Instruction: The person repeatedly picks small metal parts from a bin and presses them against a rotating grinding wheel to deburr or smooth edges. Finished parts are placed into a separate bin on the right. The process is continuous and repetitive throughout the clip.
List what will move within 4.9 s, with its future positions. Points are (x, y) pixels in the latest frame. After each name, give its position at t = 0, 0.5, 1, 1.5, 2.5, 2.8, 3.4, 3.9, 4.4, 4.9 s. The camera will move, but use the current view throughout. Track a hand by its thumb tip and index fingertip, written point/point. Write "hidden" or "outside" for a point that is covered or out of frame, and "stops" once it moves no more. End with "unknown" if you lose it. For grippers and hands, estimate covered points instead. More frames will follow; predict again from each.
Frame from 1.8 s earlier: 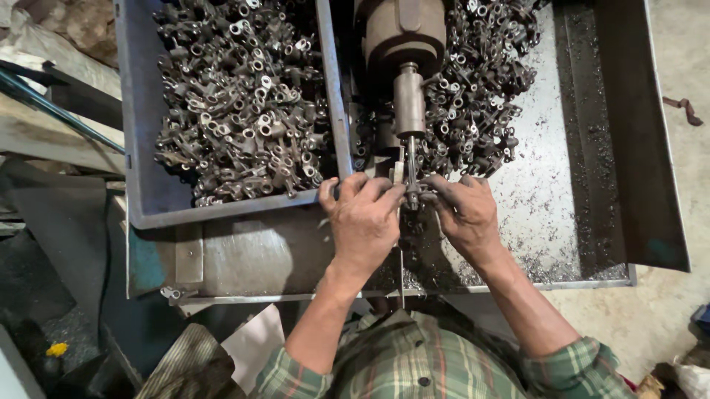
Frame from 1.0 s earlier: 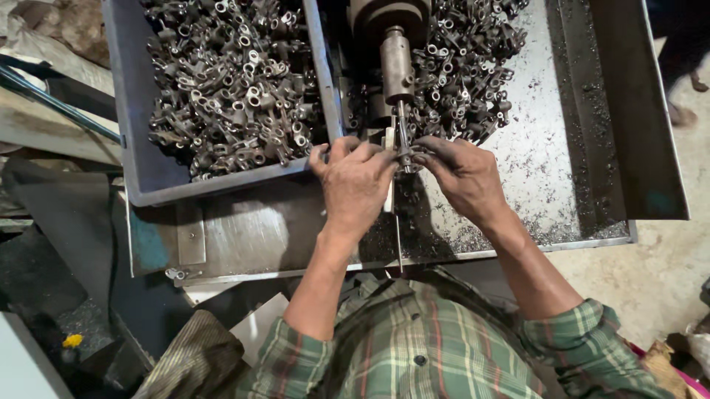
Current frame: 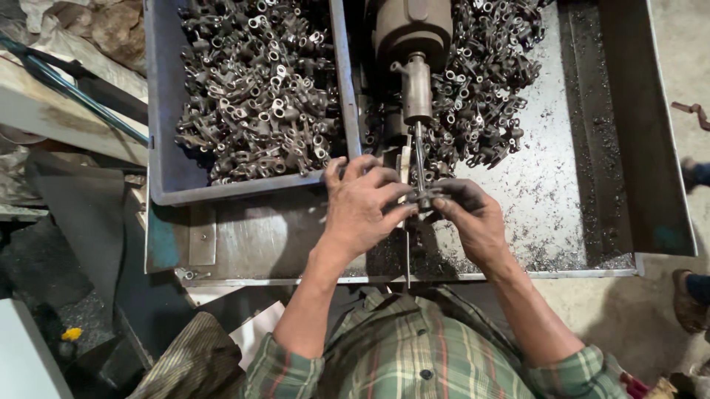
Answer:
small metal rocker arm: (424, 201) (420, 188) (418, 183) (418, 175) hidden hidden hidden hidden hidden hidden
small metal rocker arm: hidden hidden hidden hidden (428, 220) (421, 196) (419, 185) (419, 181) (420, 171) (382, 147)
left hand: (412, 211)/(408, 195) (406, 191)/(407, 184) (403, 189)/(405, 178) (408, 181)/(405, 172) (415, 203)/(404, 181) (411, 201)/(410, 189) (404, 189)/(407, 180) (401, 189)/(406, 176) (407, 176)/(409, 172) (370, 168)/(372, 161)
right hand: (440, 204)/(436, 188) (435, 192)/(434, 175) (428, 186)/(431, 176) (434, 171)/(432, 164) (443, 220)/(442, 210) (437, 195)/(437, 180) (429, 182)/(430, 173) (430, 184)/(428, 177) (432, 163)/(429, 159) (423, 235)/(437, 220)

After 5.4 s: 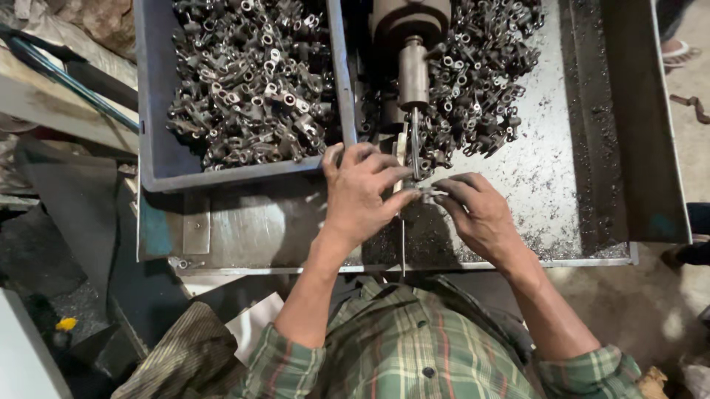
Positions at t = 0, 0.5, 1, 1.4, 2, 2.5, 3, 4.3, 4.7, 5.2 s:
small metal rocker arm: (427, 194) (419, 171) (420, 169) (418, 169) (413, 164) (414, 199) hidden hidden hidden hidden
small metal rocker arm: hidden hidden hidden hidden hidden hidden (476, 143) (416, 170) (417, 167) (321, 137)
left hand: (415, 194)/(408, 175) (405, 177)/(406, 173) (402, 175)/(405, 166) (402, 175)/(404, 165) (401, 168)/(404, 160) (388, 202)/(392, 198) (384, 163)/(375, 140) (408, 179)/(399, 161) (407, 175)/(406, 159) (307, 146)/(322, 139)
right hand: (443, 200)/(441, 184) (437, 177)/(435, 158) (442, 178)/(439, 161) (440, 177)/(434, 159) (431, 165)/(429, 148) (437, 206)/(433, 189) (469, 144)/(473, 138) (431, 173)/(430, 162) (430, 169)/(430, 156) (491, 165)/(486, 140)

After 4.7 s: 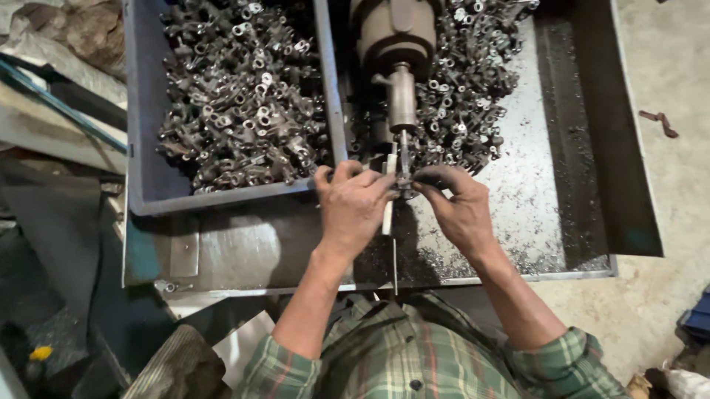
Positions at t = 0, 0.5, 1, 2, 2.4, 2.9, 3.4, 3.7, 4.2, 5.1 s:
small metal rocker arm: (405, 185) (311, 158) hidden hidden hidden hidden hidden hidden hidden hidden
small metal rocker arm: hidden hidden (472, 185) (403, 203) (403, 201) (404, 194) (403, 187) (402, 188) (305, 150) hidden
left hand: (395, 193)/(394, 177) (297, 167)/(312, 161) (407, 220)/(384, 167) (392, 215)/(388, 180) (392, 213)/(390, 175) (394, 201)/(388, 169) (392, 193)/(393, 182) (392, 194)/(391, 183) (310, 171)/(312, 147) (393, 211)/(393, 202)
right hand: (418, 186)/(417, 174) (476, 181)/(470, 157) (481, 187)/(485, 182) (420, 209)/(416, 198) (421, 205)/(415, 194) (420, 195)/(417, 185) (420, 187)/(416, 176) (417, 186)/(416, 174) (465, 187)/(473, 166) (421, 207)/(420, 192)

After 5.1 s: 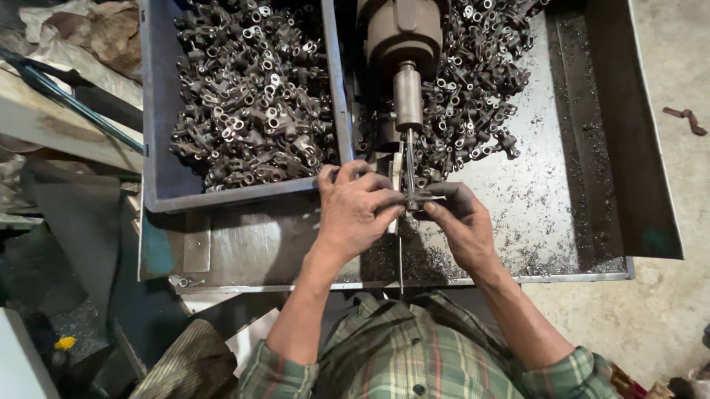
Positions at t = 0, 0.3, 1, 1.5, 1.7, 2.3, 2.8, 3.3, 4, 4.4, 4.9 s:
small metal rocker arm: (413, 203) (411, 192) (411, 186) (395, 183) hidden hidden hidden hidden hidden hidden hidden
small metal rocker arm: hidden hidden hidden hidden (500, 146) (422, 208) (411, 207) (407, 197) (394, 187) (398, 185) (362, 161)
left hand: (401, 211)/(400, 201) (400, 195)/(399, 187) (397, 185)/(400, 178) (381, 196)/(378, 185) (310, 156)/(318, 142) (411, 234)/(394, 180) (405, 225)/(395, 187) (400, 210)/(395, 179) (381, 200)/(385, 187) (388, 195)/(386, 175) (362, 177)/(359, 163)
right hand: (430, 207)/(429, 191) (428, 196)/(426, 181) (427, 163)/(406, 182) (452, 187)/(451, 189) (494, 152)/(493, 142) (447, 210)/(443, 200) (433, 210)/(429, 199) (427, 203)/(422, 192) (416, 193)/(415, 184) (417, 191)/(416, 174) (473, 182)/(484, 168)

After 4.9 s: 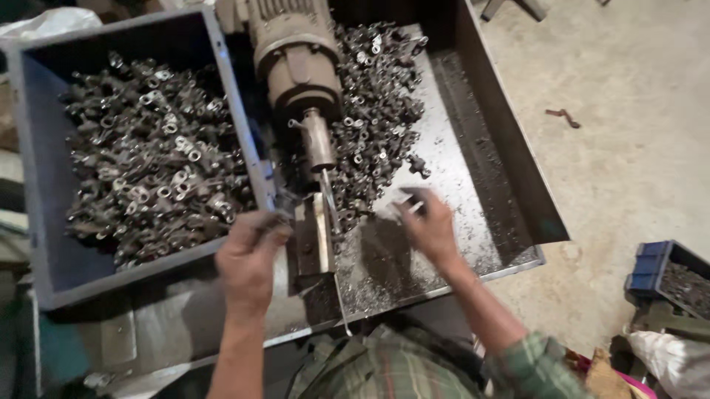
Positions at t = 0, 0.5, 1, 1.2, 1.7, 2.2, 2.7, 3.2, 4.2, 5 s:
small metal rocker arm: (418, 166) (419, 182) (342, 240) (341, 236) (339, 229) (337, 223) (341, 243) hidden hidden hidden
small metal rocker arm: hidden hidden hidden hidden hidden hidden hidden (380, 190) (355, 244) (340, 235)
left hand: (284, 223)/(279, 210) (334, 243)/(311, 210) (336, 256)/(322, 218) (336, 252)/(322, 220) (332, 240)/(318, 206) (328, 231)/(320, 210) (328, 251)/(326, 244) (284, 223)/(278, 208) (343, 252)/(317, 224) (333, 245)/(321, 215)
right hand: (395, 206)/(403, 191) (426, 184)/(427, 181) (363, 236)/(364, 226) (362, 234)/(364, 226) (360, 226)/(363, 222) (359, 219)/(359, 214) (357, 242)/(359, 232) (370, 197)/(368, 173) (375, 237)/(363, 231) (352, 231)/(354, 227)

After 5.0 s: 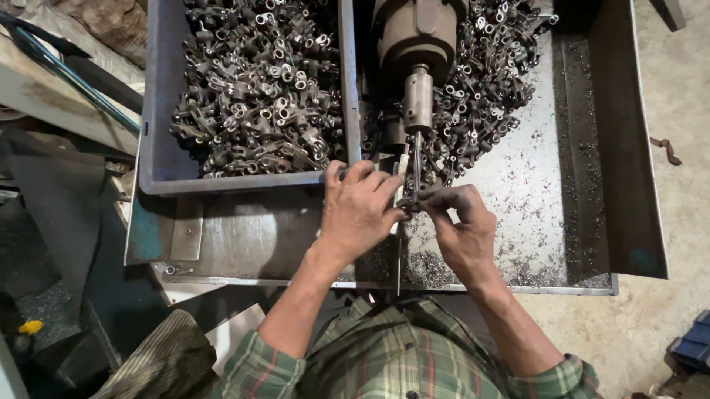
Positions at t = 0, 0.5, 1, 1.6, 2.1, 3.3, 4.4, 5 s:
small metal rocker arm: hidden hidden hidden hidden hidden (460, 180) (450, 191) (413, 196)
left hand: (402, 212)/(400, 179) (405, 212)/(404, 200) (396, 204)/(400, 181) (392, 196)/(402, 176) (402, 200)/(403, 181) (401, 193)/(394, 182) (409, 209)/(398, 191) (400, 201)/(403, 192)
right hand: (426, 204)/(430, 200) (437, 216)/(435, 198) (434, 215)/(434, 201) (431, 200)/(432, 187) (429, 193)/(429, 178) (454, 180)/(462, 178) (463, 196)/(466, 185) (431, 201)/(431, 183)

